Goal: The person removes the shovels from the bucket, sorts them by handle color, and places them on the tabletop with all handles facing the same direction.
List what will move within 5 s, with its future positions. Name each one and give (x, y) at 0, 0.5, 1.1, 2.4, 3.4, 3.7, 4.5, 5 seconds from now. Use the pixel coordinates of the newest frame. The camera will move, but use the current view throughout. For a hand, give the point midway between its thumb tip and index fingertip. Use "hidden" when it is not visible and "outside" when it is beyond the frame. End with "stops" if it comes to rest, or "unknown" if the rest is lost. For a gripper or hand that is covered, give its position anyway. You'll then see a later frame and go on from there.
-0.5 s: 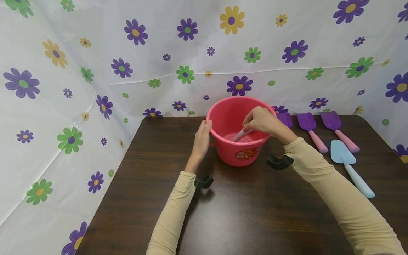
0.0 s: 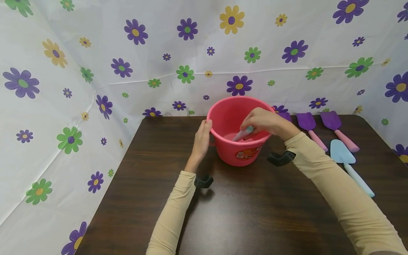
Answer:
light blue toy shovel: (242, 134) (240, 130) (243, 125) (254, 114) (271, 109) (276, 109) (293, 109) (304, 110)
right hand: (240, 130) (242, 123) (257, 115) (277, 104) (301, 100) (309, 100) (330, 103) (340, 105)

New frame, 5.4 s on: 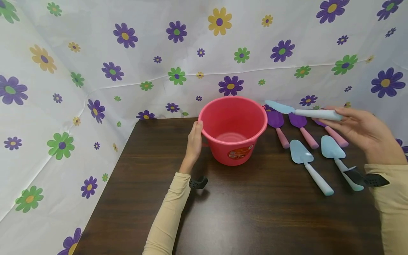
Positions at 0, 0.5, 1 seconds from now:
light blue toy shovel: (301, 113) (314, 116) (330, 121)
right hand: (339, 107) (351, 112) (367, 120)

